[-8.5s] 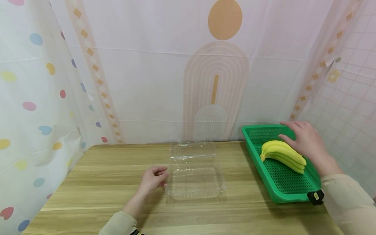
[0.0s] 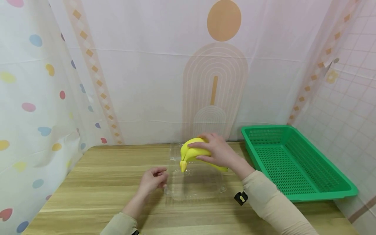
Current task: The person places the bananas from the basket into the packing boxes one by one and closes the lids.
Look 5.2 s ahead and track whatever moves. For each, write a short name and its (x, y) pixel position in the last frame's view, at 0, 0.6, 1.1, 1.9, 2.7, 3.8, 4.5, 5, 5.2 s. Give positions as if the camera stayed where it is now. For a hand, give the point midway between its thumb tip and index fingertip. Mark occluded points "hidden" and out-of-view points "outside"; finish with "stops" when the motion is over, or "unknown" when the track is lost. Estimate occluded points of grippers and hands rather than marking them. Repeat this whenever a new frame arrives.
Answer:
bunch of yellow bananas: (199, 152) (192, 162) (190, 168) (190, 173) (190, 174) (194, 174) stops
right hand: (184, 152) (176, 163) (174, 169) (173, 174) (173, 174) (186, 162) (199, 154) (206, 148) (209, 147)

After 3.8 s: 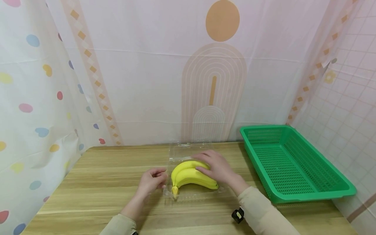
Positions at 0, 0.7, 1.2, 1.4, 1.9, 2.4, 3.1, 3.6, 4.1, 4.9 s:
left hand: (158, 172) (158, 172) (157, 170) (156, 166) (154, 157) (154, 154) (158, 151) (158, 148) stops
right hand: (185, 162) (198, 154) (205, 149) (208, 147) (211, 145) (211, 146) (208, 146) (208, 144) stops

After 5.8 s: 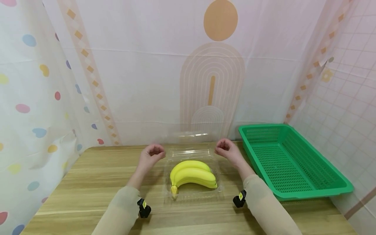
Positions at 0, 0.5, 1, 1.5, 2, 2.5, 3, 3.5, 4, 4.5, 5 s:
clear plastic clamshell box: (192, 168) (192, 170) (193, 174) (193, 176) stops
left hand: (156, 151) (155, 154) (155, 161) (156, 167) (156, 170) (156, 172) (156, 173) (155, 173) (156, 171) (155, 175) (156, 181)
right hand: (208, 147) (209, 150) (211, 157) (212, 163) (212, 166) (212, 167) (212, 167) (212, 166) (212, 165) (212, 169) (212, 174)

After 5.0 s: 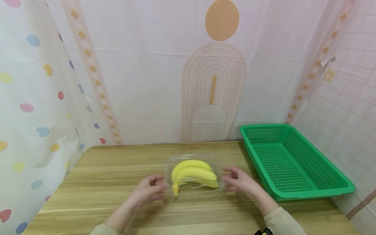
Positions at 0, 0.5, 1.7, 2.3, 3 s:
right hand: (214, 173) (212, 177) (211, 181) (210, 181) (212, 178)

